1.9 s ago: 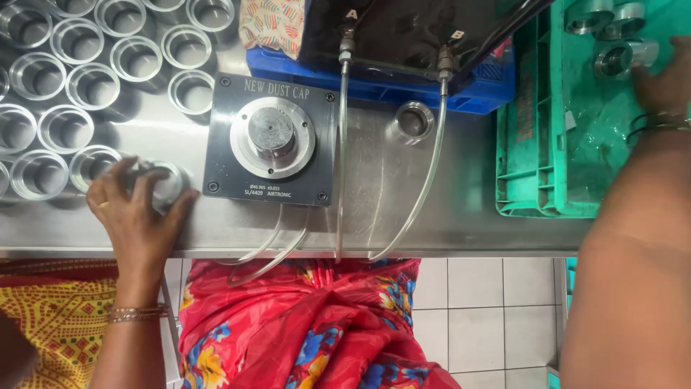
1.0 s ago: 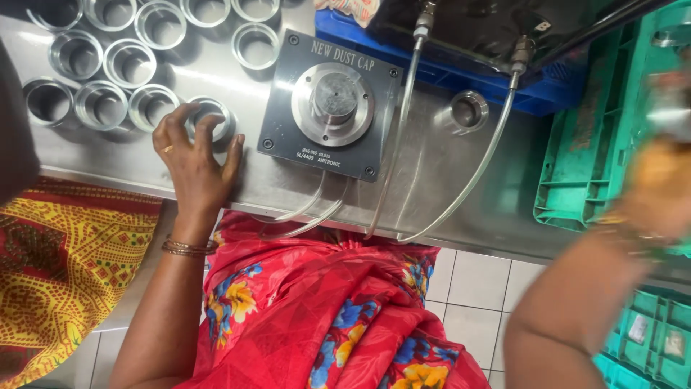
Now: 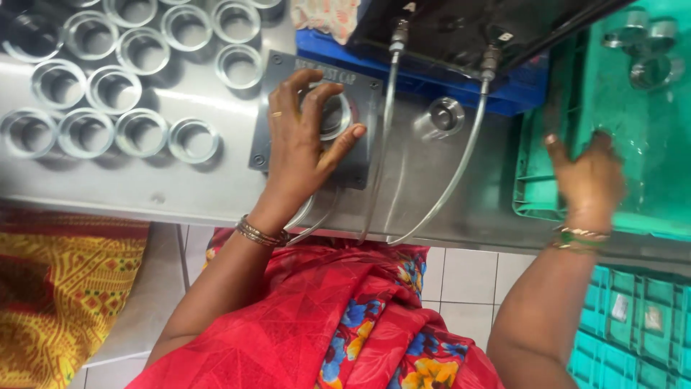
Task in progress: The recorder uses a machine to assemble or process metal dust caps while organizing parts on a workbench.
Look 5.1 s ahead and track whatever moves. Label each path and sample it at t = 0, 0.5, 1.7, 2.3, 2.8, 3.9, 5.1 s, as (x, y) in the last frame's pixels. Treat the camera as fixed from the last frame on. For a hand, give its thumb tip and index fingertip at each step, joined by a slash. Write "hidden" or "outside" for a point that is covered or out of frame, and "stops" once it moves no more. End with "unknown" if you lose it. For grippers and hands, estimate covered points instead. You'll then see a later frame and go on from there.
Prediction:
metal dust cap: (327, 113) (351, 110) (351, 126) (208, 107) (231, 121) (207, 106) (207, 106)
metal dust cap: (652, 72) (652, 72) hidden (317, 118) (293, 116) (336, 109) (344, 115)
green crate with plastic liner: (621, 124) (630, 139) (652, 131) stops
left hand: (363, 127)/(336, 88) (360, 131)/(335, 96) (351, 154)/(340, 89) (253, 108)/(209, 95) (268, 124)/(234, 113) (361, 142)/(326, 84) (347, 149)/(343, 88)
right hand: (560, 133)/(602, 135) (564, 183)/(586, 194) unknown

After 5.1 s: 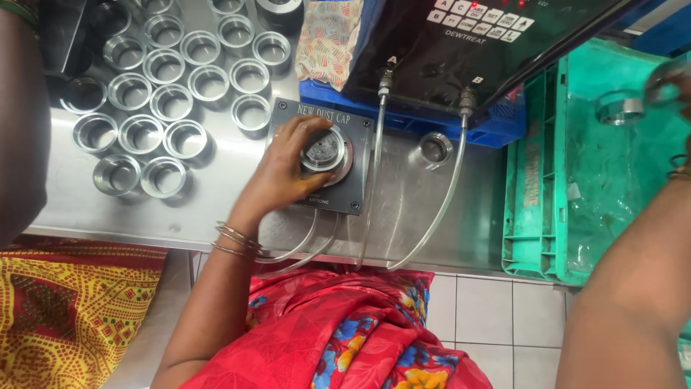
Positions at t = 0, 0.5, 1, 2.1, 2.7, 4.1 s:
metal dust cap: (322, 148) (321, 145) (284, 95) (213, 164) stops
metal dust cap: hidden (480, 142) (337, 142) (337, 145) (337, 145) (242, 196)
metal dust cap: (620, 109) (620, 109) (620, 109) (620, 109) (634, 122) (483, 150)
left hand: (330, 178)/(326, 123) (334, 178)/(323, 117) (319, 122)/(277, 108) (302, 141)/(276, 119) (330, 184)/(305, 126) (268, 203)/(246, 172)

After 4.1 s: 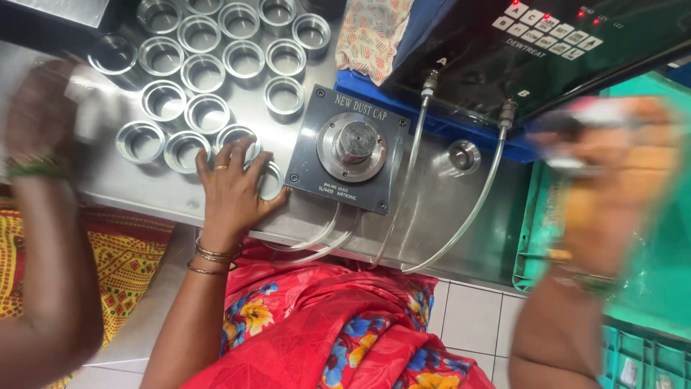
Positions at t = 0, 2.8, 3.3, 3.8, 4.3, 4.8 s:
metal dust cap: (265, 179) (203, 166) stops
metal dust cap: (578, 135) (333, 138) (333, 138) (333, 138) (338, 140) (336, 146)
right hand: (588, 133)/(616, 109) (601, 196)/(613, 191) (596, 190)/(612, 186) (596, 191)/(608, 189) (605, 187)/(621, 185) (590, 200)/(601, 202)

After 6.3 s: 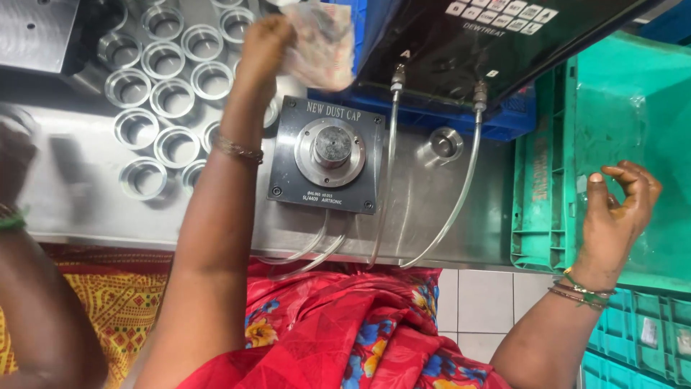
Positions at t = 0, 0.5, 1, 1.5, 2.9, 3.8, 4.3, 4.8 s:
red-patterned white cloth: (318, 45) (322, 113) (341, 184) (317, 110) (378, 59) stops
green crate with plastic liner: (615, 162) (615, 162) (615, 162) (615, 162) (607, 196) (536, 287) (524, 338) outside
left hand: (290, 27)/(293, 35) (366, 143)/(355, 123) (324, 232)/(337, 203) (296, 139)/(301, 126) (533, 218)/(544, 209) (546, 273)/(549, 276) (460, 82)/(449, 67) (518, 248)/(529, 233)
right hand: (593, 184)/(602, 182) (587, 184)/(599, 179) (586, 187)/(597, 183) (589, 185)/(604, 180) (577, 281)/(562, 265) outside outside outside

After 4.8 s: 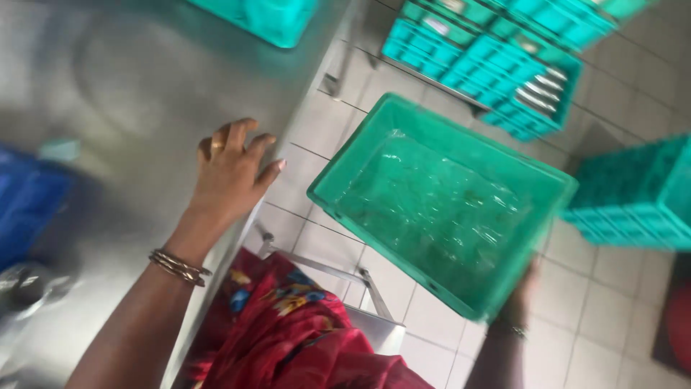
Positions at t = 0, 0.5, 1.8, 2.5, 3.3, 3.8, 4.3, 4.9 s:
green crate with plastic liner: (441, 205) (412, 217) (418, 192) (375, 213) stops
green NSK Automotive crate of caps: (259, 16) (259, 16) (259, 16) outside outside (107, 107) (60, 161) (60, 161)
left hand: (280, 168)/(270, 142) (297, 140)/(309, 118) (292, 140)/(302, 120) (306, 167)/(317, 147) (232, 314)/(243, 301) (178, 364)/(179, 359) outside outside
right hand: (535, 255)/(512, 239) (428, 214)/(421, 220) (430, 222)/(421, 223) (238, 22)/(269, 18) (298, 28)/(310, 27) (270, 75)/(294, 69) outside (64, 213)/(37, 168)

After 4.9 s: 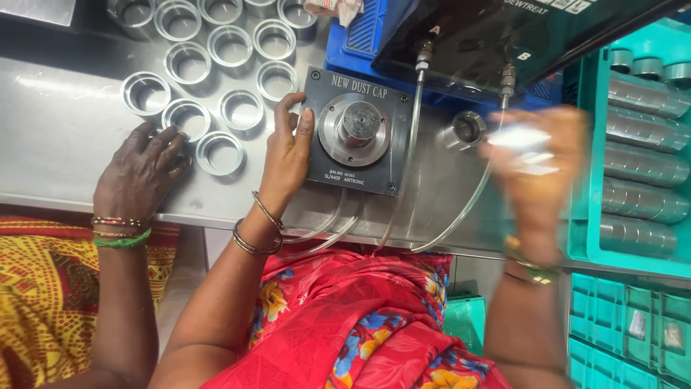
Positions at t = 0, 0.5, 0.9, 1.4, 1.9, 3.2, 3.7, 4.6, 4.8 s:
metal dust cap: (523, 148) (347, 124) (354, 114) (354, 114) (354, 114) (354, 114) (367, 137) (258, 171) (266, 173)
metal dust cap: hidden hidden hidden hidden hidden hidden outside (348, 121) (337, 128)
left hand: (307, 112)/(299, 97) (270, 131)/(283, 115) (298, 175)/(297, 162) (295, 174)/(294, 160) (312, 170)/(314, 147) (337, 186)/(323, 118) (383, 172)/(372, 104) (291, 181)/(252, 173) (295, 192)/(270, 161)
right hand: (488, 144)/(529, 125) (329, 167)/(348, 119) (300, 200)/(301, 184) (302, 204)/(306, 191) (302, 207)/(315, 201) (659, 196)/(690, 209) outside (321, 143)/(343, 127) (326, 151)/(333, 116)

